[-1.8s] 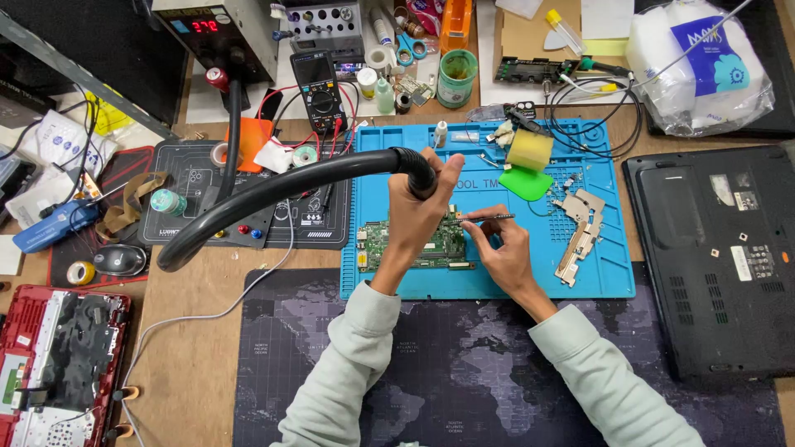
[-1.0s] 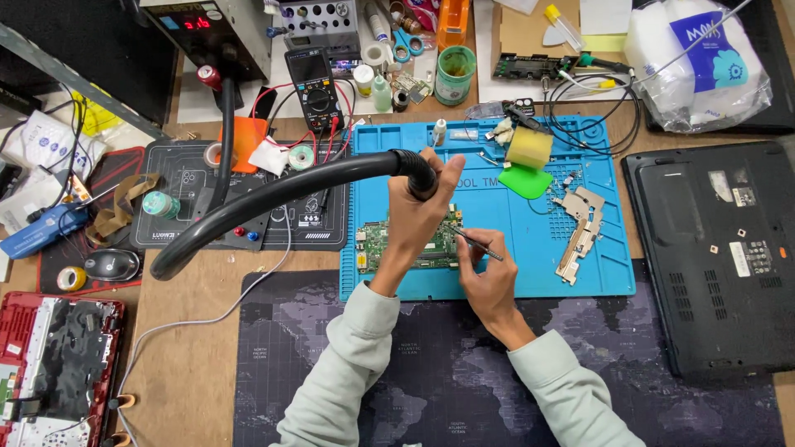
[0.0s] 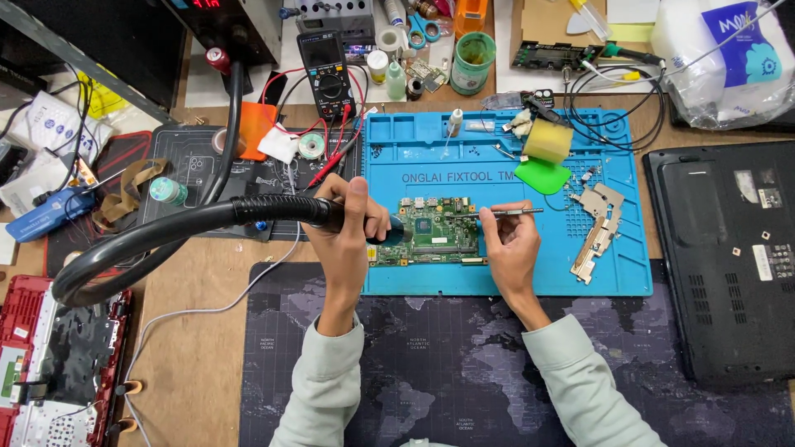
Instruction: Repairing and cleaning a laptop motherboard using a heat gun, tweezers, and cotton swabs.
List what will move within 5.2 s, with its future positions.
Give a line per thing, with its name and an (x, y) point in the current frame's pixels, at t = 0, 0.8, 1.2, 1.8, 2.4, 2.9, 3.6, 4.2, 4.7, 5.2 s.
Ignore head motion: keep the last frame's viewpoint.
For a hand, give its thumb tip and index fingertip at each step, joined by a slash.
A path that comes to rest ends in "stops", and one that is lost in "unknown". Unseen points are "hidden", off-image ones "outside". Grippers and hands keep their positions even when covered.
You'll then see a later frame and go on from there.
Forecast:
black hot air gun with hose: (338, 216) (338, 217) (339, 217) (338, 218) (339, 218) (345, 215) (353, 206) (434, 167) (441, 164) (443, 164)
left hand: (359, 178)/(370, 212) (360, 179)/(371, 214) (362, 179)/(371, 214) (361, 179)/(370, 215) (364, 179)/(372, 215) (370, 176)/(379, 213) (381, 168)/(388, 204) (475, 144)/(463, 179) (481, 144)/(467, 177) (486, 144)/(470, 179)
right hand: (486, 211)/(491, 215) (482, 211)/(487, 215) (481, 212)/(486, 215) (484, 211)/(489, 217) (483, 211)/(488, 216) (484, 210)/(487, 216) (487, 205)/(490, 196) (484, 204)/(487, 196) (482, 207)/(485, 200) (483, 209)/(486, 203)

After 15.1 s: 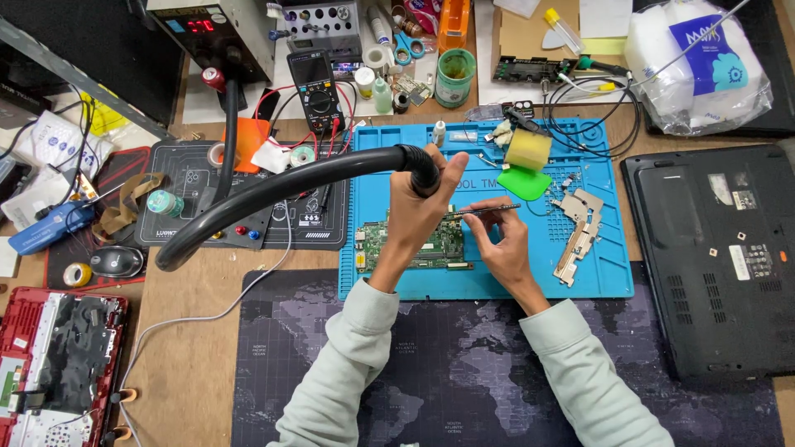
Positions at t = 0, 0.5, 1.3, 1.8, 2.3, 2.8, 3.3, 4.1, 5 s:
black hot air gun with hose: (425, 176) (434, 180) (431, 179) (393, 194) (343, 246) (367, 219) (427, 172) (421, 175) (337, 239)
metal tweezers: (484, 210) (485, 211) (483, 211) (502, 204) (492, 236) (498, 206) (492, 203) stops
left hand: (466, 158)/(448, 192) (475, 161)/(457, 193) (473, 163)/(455, 195) (431, 167)/(426, 195) (331, 227)/(346, 235) (389, 193)/(385, 210) (461, 154)/(452, 181) (457, 160)/(447, 183) (341, 203)/(348, 226)
right hand: (465, 214)/(470, 209) (466, 216)/(470, 213) (465, 215)/(468, 213) (491, 205)/(485, 196) (487, 239)/(496, 213) (487, 213)/(498, 196) (476, 209)/(485, 200) stops

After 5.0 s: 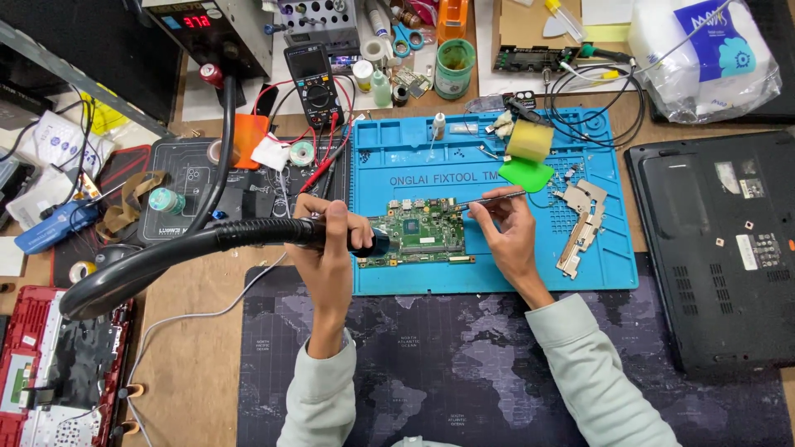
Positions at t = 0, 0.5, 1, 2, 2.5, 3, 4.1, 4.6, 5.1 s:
metal tweezers: (491, 200) (487, 201) (489, 202) (491, 194) (487, 195) (480, 186) (475, 194) stops
left hand: (338, 199)/(346, 222) (334, 208)/(344, 231) (340, 206)/(350, 231) (338, 208)/(349, 231) (334, 205)/(345, 229) (332, 203)/(344, 226) (328, 205)/(342, 227) stops
right hand: (474, 204)/(483, 199) (470, 207)/(481, 201) (470, 207)/(482, 201) (478, 198)/(477, 194) (476, 199)/(474, 193) (473, 190)/(467, 182) (469, 195)/(463, 190) stops

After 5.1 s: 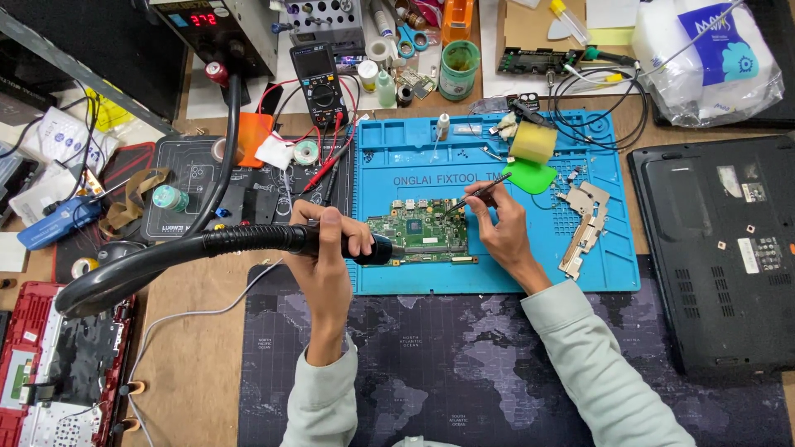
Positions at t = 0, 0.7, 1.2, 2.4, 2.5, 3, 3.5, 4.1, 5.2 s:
black hot air gun with hose: (333, 243) (333, 243) (332, 245) (313, 252) (311, 254) (315, 253) (360, 247) (370, 255) (159, 266)
metal tweezers: (478, 192) (478, 192) (498, 183) (493, 157) (497, 159) (504, 204) (489, 214) stops
left hand: (330, 204)/(343, 227) (330, 206)/(343, 226) (328, 205)/(342, 228) (310, 214)/(324, 236) (308, 214)/(322, 237) (294, 223)/(315, 237) (335, 255)/(349, 228) (383, 382)/(374, 364) (152, 352)/(114, 338)
right hand: (472, 195)/(466, 190) (472, 195)/(466, 190) (491, 186)/(485, 182) (482, 157)/(482, 154) (489, 159)/(489, 155) (502, 203)/(505, 192) (374, 297)/(356, 276) (367, 270)/(357, 269) (174, 364)/(168, 355)

